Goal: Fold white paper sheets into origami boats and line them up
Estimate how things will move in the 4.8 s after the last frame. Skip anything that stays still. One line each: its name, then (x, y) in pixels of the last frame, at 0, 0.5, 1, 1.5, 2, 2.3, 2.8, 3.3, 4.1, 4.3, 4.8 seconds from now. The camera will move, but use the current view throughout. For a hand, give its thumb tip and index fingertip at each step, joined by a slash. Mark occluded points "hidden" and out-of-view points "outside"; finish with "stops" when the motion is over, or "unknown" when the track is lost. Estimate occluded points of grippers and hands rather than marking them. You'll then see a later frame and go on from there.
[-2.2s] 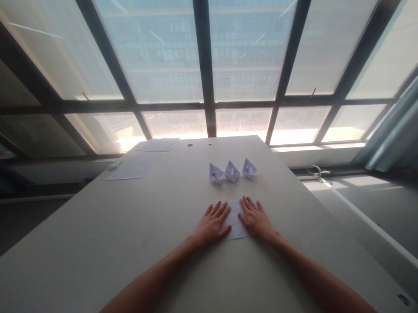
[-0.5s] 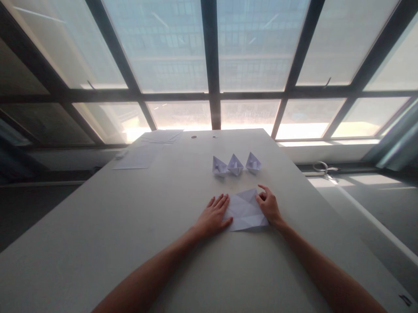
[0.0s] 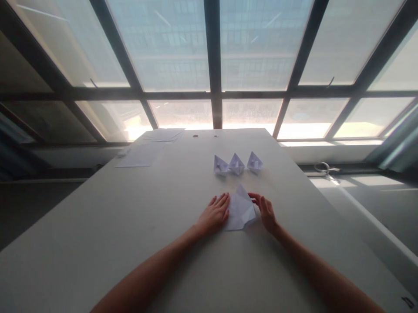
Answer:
white paper sheet being folded: (238, 211) (228, 214) (230, 214) (230, 214) (228, 214) (231, 217) (232, 216) (231, 215) (230, 216) (231, 216) (239, 213)
left hand: (229, 211)/(232, 198) (219, 202)/(226, 188) (231, 216)/(231, 199) (231, 216)/(230, 199) (227, 210)/(223, 194) unknown
right hand: (262, 195)/(246, 196) (235, 220)/(228, 209) (234, 206)/(230, 194) (241, 227)/(235, 211) (241, 229)/(233, 218) (238, 223)/(232, 207) (241, 209)/(241, 194) (237, 217)/(232, 204) (237, 216)/(230, 211) (236, 209)/(232, 212) (246, 200)/(245, 206)

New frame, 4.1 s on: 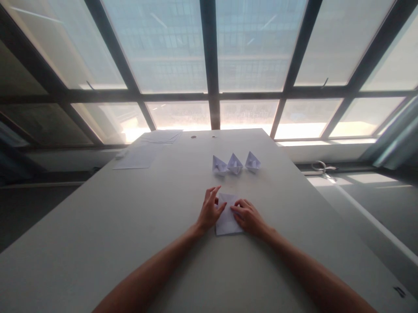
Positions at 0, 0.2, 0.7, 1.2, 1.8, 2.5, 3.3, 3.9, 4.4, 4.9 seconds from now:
white paper sheet being folded: (229, 215) (230, 215) (238, 212) (236, 211) (234, 213) (231, 213) (231, 213) (228, 212) stops
left hand: (225, 202)/(221, 187) (222, 198)/(222, 187) (230, 211)/(234, 201) (230, 212)/(233, 202) (229, 210)/(230, 196) (232, 214)/(231, 197) (232, 215)/(232, 198) (227, 206)/(223, 192) (219, 199)/(212, 187) (219, 199)/(216, 181)
right hand: (235, 215)/(229, 210) (234, 208)/(231, 211) (244, 199)/(244, 205) (249, 203)/(249, 195) (240, 205)/(236, 203) (233, 216)/(231, 200) (235, 215)/(233, 200) (229, 219)/(229, 203) (233, 215)/(233, 200) (235, 215)/(233, 200)

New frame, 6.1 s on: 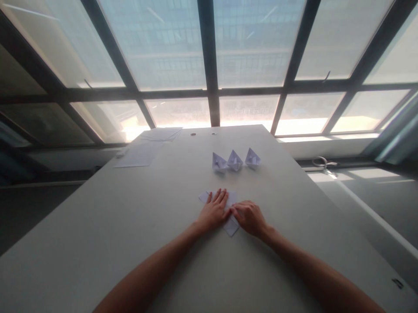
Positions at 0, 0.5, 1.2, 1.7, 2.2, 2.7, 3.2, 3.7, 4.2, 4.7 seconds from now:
white paper sheet being folded: (226, 210) (228, 211) (228, 212) (233, 214) (233, 215) (232, 216) (230, 217) (229, 216) (230, 214) (231, 212)
left hand: (231, 209)/(229, 194) (233, 213)/(224, 192) (234, 216)/(235, 198) (235, 211)/(234, 200) (229, 207)/(231, 202) (229, 210)/(232, 197) (229, 209)/(228, 193) (227, 208)/(228, 194) (228, 208)/(233, 197) (233, 223)/(233, 199)
right hand: (233, 209)/(230, 208) (235, 206)/(237, 191) (238, 204)/(235, 193) (239, 206)/(233, 199) (243, 206)/(232, 200) (241, 207)/(231, 203) (236, 213)/(227, 211) (234, 214)/(228, 212) (236, 213)/(227, 202) (237, 212)/(230, 199)

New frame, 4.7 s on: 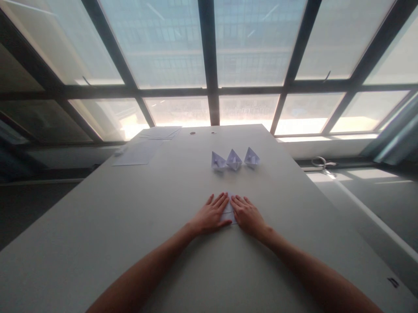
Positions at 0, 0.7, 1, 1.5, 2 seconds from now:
left hand: (231, 223)/(231, 198) (228, 203)/(228, 192) (226, 203)/(225, 189) (226, 227)/(229, 203) (219, 219)/(225, 210)
right hand: (236, 212)/(229, 199) (235, 212)/(228, 203) (235, 212)/(227, 204) (236, 213)/(228, 203) (237, 215)/(230, 208)

